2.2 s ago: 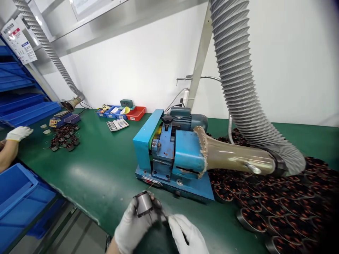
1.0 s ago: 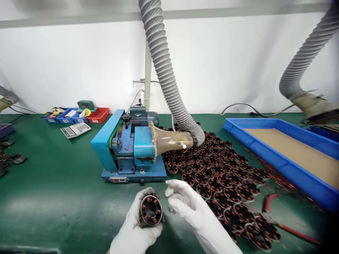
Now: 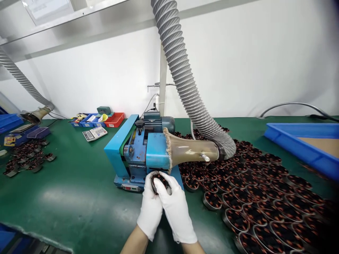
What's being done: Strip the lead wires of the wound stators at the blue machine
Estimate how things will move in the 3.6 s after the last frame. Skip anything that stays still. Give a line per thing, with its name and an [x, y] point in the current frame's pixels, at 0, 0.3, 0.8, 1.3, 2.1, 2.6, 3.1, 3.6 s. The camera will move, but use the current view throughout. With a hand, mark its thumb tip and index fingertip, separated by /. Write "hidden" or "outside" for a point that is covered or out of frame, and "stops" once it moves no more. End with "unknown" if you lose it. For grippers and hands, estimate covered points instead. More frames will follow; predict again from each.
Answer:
copper-wound stator: [160, 184] [162, 182] [155, 213] [159, 227] [161, 199] [161, 182] [158, 223] [160, 226]
left hand: [164, 185]/[157, 176] [165, 185]/[159, 173] [169, 229]/[155, 197] [169, 225]/[162, 204] [159, 198]/[155, 184] [164, 182]/[159, 172] [174, 239]/[164, 204] [165, 235]/[157, 202]
right hand: [157, 179]/[156, 174] [159, 179]/[158, 175] [179, 206]/[173, 198] [188, 210]/[185, 219] [156, 195]/[155, 187] [160, 175]/[156, 173] [161, 215]/[160, 220] [167, 204]/[162, 204]

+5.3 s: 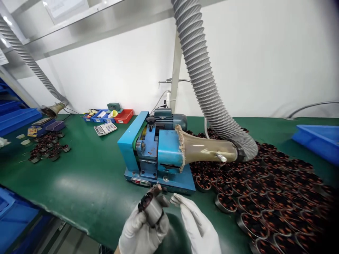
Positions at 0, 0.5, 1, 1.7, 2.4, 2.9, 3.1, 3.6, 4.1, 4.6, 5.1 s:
copper-wound stator: [226, 203] [226, 203] [204, 214] [186, 235] [172, 178] [173, 201] [173, 214] [173, 217] [182, 232] [175, 209] [170, 179]
right hand: [179, 210]/[171, 201] [197, 214]/[193, 211] [207, 220]/[200, 222] [192, 200]/[190, 196] [174, 173]/[168, 172] [176, 190]/[170, 186] [189, 201]/[182, 195] [184, 220]/[184, 222] [187, 197]/[185, 194] [167, 205]/[172, 193] [169, 173]/[167, 173]

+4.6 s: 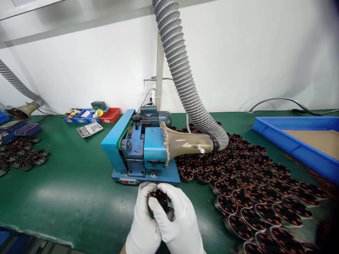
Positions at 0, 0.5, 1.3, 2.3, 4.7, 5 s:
copper-wound stator: [160, 204] [157, 175] [153, 211] [157, 175] hidden hidden
copper-wound stator: [239, 226] [239, 226] [239, 226] [239, 226] [194, 217] [161, 225]
left hand: [158, 203]/[155, 188] [160, 176]/[155, 166] [162, 219]/[155, 196] [162, 176]/[156, 167] [148, 218]/[143, 214] [177, 249]/[169, 210]
right hand: [154, 200]/[158, 188] [155, 169]/[153, 169] [176, 185]/[177, 202] [157, 167]/[154, 166] [196, 222]/[192, 223] [172, 224]/[166, 202]

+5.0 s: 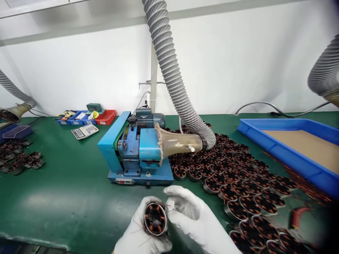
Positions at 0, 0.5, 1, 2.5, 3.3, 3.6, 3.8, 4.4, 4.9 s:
copper-wound stator: [155, 219] [160, 225] [158, 223] [149, 199] [156, 205] [156, 216] [162, 216] [153, 192] [150, 174]
left hand: [169, 237]/[162, 204] [175, 253]/[162, 206] [165, 228]/[158, 200] [165, 213]/[148, 181] unknown
right hand: [165, 217]/[159, 197] [179, 188]/[177, 198] [178, 176]/[174, 173] [167, 202]/[162, 194] [162, 200]/[166, 201] [185, 190]/[179, 179] [163, 196]/[163, 192] [154, 190]/[153, 182] [154, 167]/[148, 167]

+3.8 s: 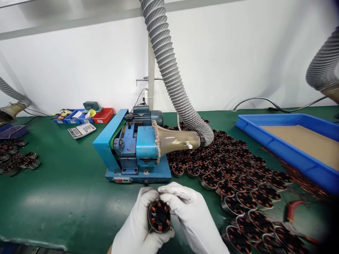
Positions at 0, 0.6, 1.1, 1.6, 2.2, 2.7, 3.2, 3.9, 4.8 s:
copper-wound stator: [159, 215] [149, 190] [147, 170] [146, 174] [148, 193] [153, 206] [146, 184] [151, 184] [148, 169]
left hand: [164, 230]/[160, 197] [151, 194]/[151, 178] [152, 173]/[148, 163] [152, 180]/[148, 168] [159, 203]/[150, 178] [160, 216]/[153, 188] [153, 188]/[144, 175] [157, 192]/[151, 176] [152, 174]/[147, 163]
right hand: [160, 195]/[160, 191] [152, 189]/[150, 181] [151, 165]/[146, 165] [152, 171]/[147, 170] [152, 192]/[149, 189] [157, 187]/[154, 182] [148, 180]/[146, 174] [151, 178]/[148, 171] [150, 166]/[146, 162]

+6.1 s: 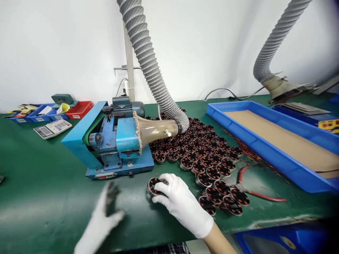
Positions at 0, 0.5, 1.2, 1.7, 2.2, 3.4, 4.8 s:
copper-wound stator: [155, 188] [153, 201] [146, 198] [134, 175] [133, 164] [134, 195] [133, 186]
left hand: [115, 204]/[106, 182] [162, 204]/[156, 186] [149, 199]/[144, 183] [137, 175]/[131, 166] [136, 165]/[131, 158] [143, 200]/[136, 178] [142, 190]/[131, 171]
right hand: [155, 195]/[155, 193] [164, 198]/[163, 182] [164, 165]/[161, 165] [131, 169]/[131, 165] [133, 158]/[130, 159] [144, 166]/[142, 169] [135, 177]/[131, 175]

